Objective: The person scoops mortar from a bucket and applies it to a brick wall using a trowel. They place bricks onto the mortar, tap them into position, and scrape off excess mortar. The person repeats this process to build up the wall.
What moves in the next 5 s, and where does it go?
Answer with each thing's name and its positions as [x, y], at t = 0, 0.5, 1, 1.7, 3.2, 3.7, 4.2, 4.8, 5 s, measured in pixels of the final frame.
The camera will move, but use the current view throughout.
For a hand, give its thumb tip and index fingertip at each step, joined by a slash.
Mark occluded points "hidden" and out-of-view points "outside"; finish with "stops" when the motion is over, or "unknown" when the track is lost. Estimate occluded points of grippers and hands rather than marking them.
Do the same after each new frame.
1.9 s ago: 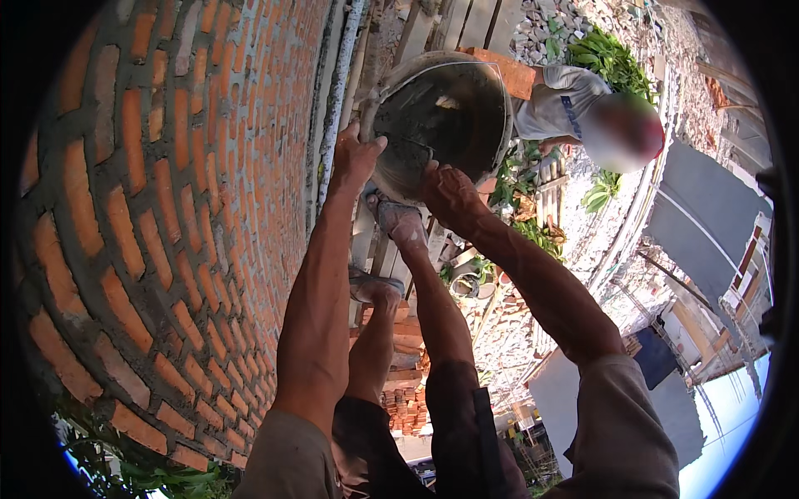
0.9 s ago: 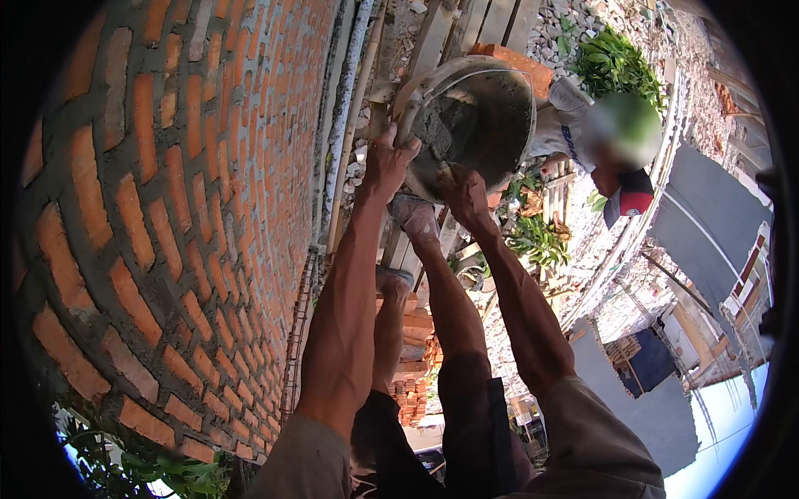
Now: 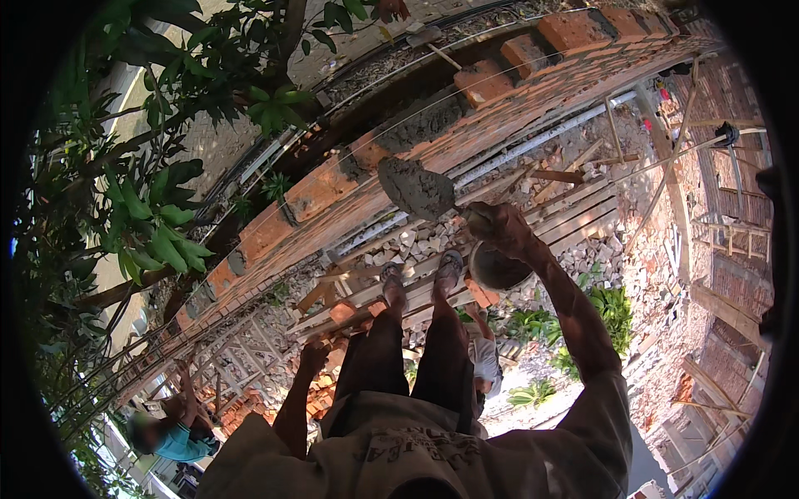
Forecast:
metal trowel with wooden handle: [431, 197] [435, 125] [404, 161] [365, 185] [445, 125] [313, 214] [409, 176] [449, 154] [479, 172]
left hand: [327, 345]/[327, 351] [346, 387]/[350, 388] [329, 372]/[338, 373] [329, 378]/[330, 378] [300, 385]/[304, 384] [298, 377]/[303, 378] [296, 386]/[300, 389] [311, 358]/[306, 353] [321, 343]/[317, 343]
right hand: [475, 237]/[476, 209] [463, 151]/[442, 131] [427, 197]/[436, 174] [389, 200]/[392, 210] [452, 121]/[445, 126] [325, 221]/[323, 229] [395, 206]/[400, 205] [464, 189]/[474, 183] [485, 216]/[495, 210]

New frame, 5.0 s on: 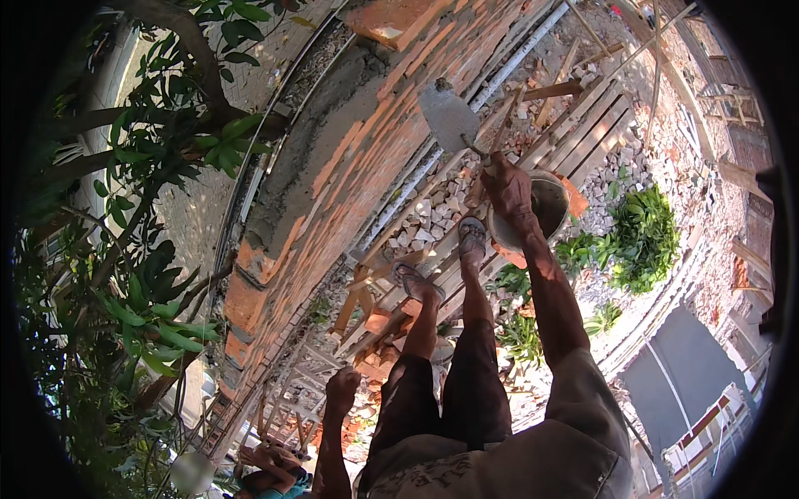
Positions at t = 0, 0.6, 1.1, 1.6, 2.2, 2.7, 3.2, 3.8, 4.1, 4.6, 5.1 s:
metal trowel with wooden handle: [456, 125] [530, 268] [552, 244] [518, 216] [468, 250] [462, 296] [370, 355] [277, 242] [289, 206] [276, 256] [274, 281]
pale plastic mortar bucket: [534, 208] [534, 205] [536, 219] [543, 367] outside outside [273, 496] [324, 434] [352, 437] [370, 427] [354, 418]
left hand: [357, 377]/[355, 374] [530, 186]/[514, 171] [499, 223]/[499, 204] [435, 283]/[426, 257] [368, 375]/[353, 361] [381, 427]/[352, 404] [314, 439]/[303, 428] [340, 440]/[347, 440] [365, 450]/[370, 452] [378, 437]/[386, 439] [366, 433]/[369, 428]
right hand: [484, 176]/[495, 164] [520, 301]/[523, 304] [545, 278]/[551, 267] [528, 274]/[534, 241] [487, 300]/[492, 275] [479, 319]/[482, 310] [429, 365]/[420, 338] [320, 247]/[291, 230] [332, 206]/[295, 203] [322, 286]/[316, 261] [300, 291]/[306, 291]

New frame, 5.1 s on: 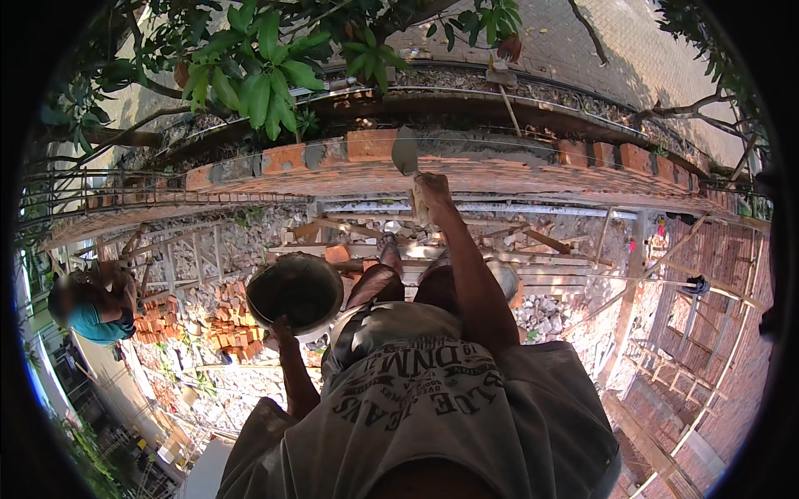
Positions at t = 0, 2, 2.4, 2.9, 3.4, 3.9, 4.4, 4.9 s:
metal trowel with wooden handle: [407, 160] [375, 281] [356, 296] [379, 156] [400, 139] [480, 160] [546, 169] [565, 202]
pale plastic mortar bucket: [295, 294] [335, 283] [338, 262] [312, 308] [325, 340] [312, 312] [308, 303] [317, 315]
left hand: [280, 318]/[282, 317] [354, 304]/[339, 317] [325, 295]/[313, 306] [302, 332]/[309, 347] [311, 362]/[318, 365] [296, 334]/[300, 330] [291, 324]/[289, 319] [301, 332]/[304, 334]
right hand: [415, 180]/[413, 184] [384, 279]/[388, 279] [387, 294]/[386, 290] [420, 181]/[415, 161] [423, 163]/[413, 167] [474, 183]/[476, 184] [542, 188]/[547, 189] [545, 218]/[551, 218]

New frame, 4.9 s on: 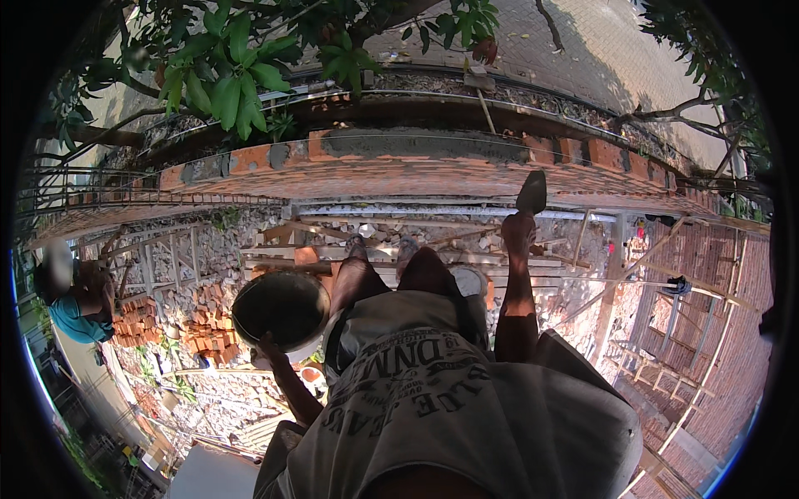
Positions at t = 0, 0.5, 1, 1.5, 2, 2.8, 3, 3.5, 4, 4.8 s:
metal trowel with wooden handle: [531, 200] [302, 291] [291, 298] [314, 261] [329, 280] [482, 197] [457, 225] [484, 292] [461, 390] [394, 383]
pale plastic mortar bucket: [281, 314] [269, 275] [255, 275] [277, 262] [297, 255] [286, 263] [315, 248] [435, 257] [454, 335] [452, 320]
red clay brick: hidden hidden hidden hidden hidden hidden hidden hidden [457, 299] [423, 296]
left hand: [265, 331]/[268, 333] [262, 315]/[252, 310] [239, 312]/[232, 310] [262, 290]/[252, 297] [293, 288]/[283, 288] [247, 282]/[236, 277] [276, 261]/[262, 251] [402, 297]/[396, 282] [409, 348]/[417, 341] [417, 276]/[410, 280]
right hand: [509, 216]/[516, 216] [308, 275]/[313, 277] [319, 311]/[311, 304] [346, 274]/[331, 254] [333, 288]/[344, 294] [491, 229]/[479, 232] [452, 258]/[446, 257] [440, 294]/[443, 302] [442, 372]/[436, 371] [383, 369]/[381, 369]

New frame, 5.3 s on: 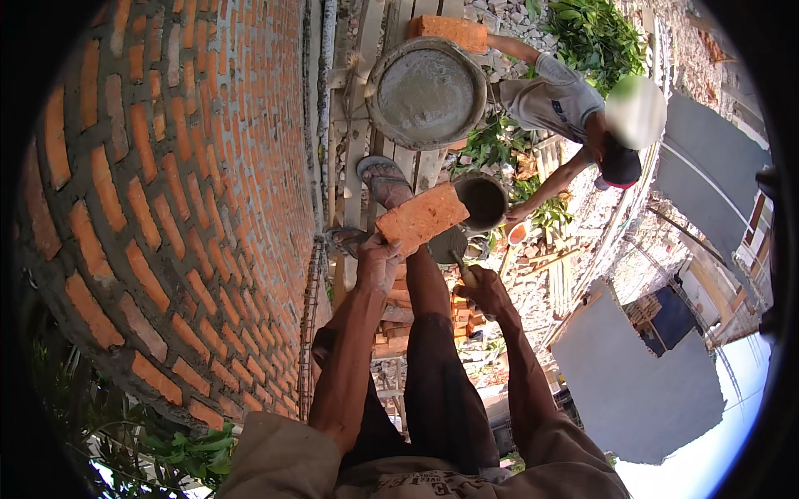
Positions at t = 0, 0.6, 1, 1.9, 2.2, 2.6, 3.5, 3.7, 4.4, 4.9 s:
metal trowel with wooden handle: [452, 251] [238, 196] [189, 233] [397, 216] [249, 225] [39, 280] [144, 262] [152, 285] [494, 131] [478, 172]
red clay brick: [422, 218] [204, 462] [104, 384] [51, 268] [54, 268] [53, 270] [45, 279] [50, 272] hidden hidden
left hand: [398, 239]/[397, 223] [338, 416]/[265, 373] [177, 374]/[111, 341] [72, 278]/[42, 278] [68, 286]/[47, 275] [71, 283]/[47, 274] [59, 296]/[48, 282] [62, 291]/[47, 277] unknown
right hand: [461, 287]/[470, 283] [359, 355]/[352, 319] [286, 348]/[291, 315] [437, 286]/[452, 278] [324, 312]/[323, 276] [120, 332]/[60, 311] [174, 328]/[171, 319] [185, 347]/[183, 337] [465, 187]/[477, 183] [461, 202]/[469, 207]

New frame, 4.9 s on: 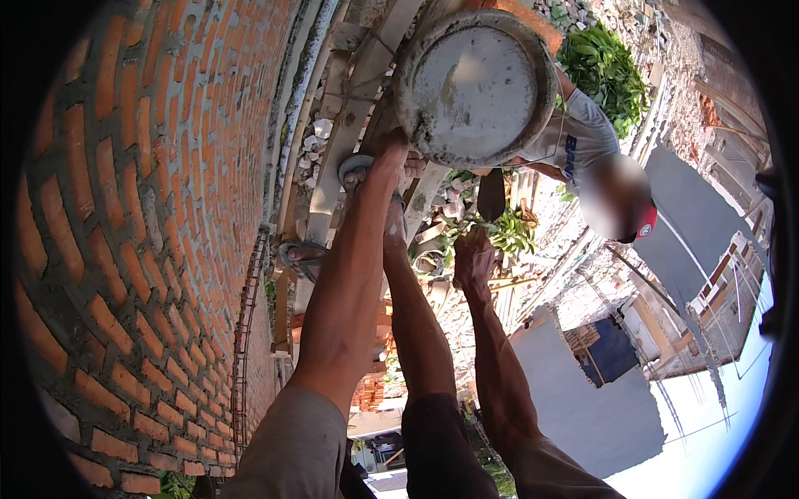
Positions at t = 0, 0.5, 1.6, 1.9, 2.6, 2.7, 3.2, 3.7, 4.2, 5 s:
metal trowel with wooden handle: [489, 202] [428, 249] [480, 165] [428, 267] [430, 255] [418, 265] [96, 425] hidden [84, 350] [549, 151]
red clay brick: [412, 163] [411, 196] hidden hidden hidden hidden hidden hidden hidden hidden
left hand: [410, 122]/[419, 140] [383, 190]/[384, 190] unknown
right hand: [462, 235]/[469, 241] [443, 264]/[433, 268] [461, 344]/[481, 331] [456, 366]/[474, 353] [465, 344]/[480, 339] [457, 359]/[474, 352] outside unknown

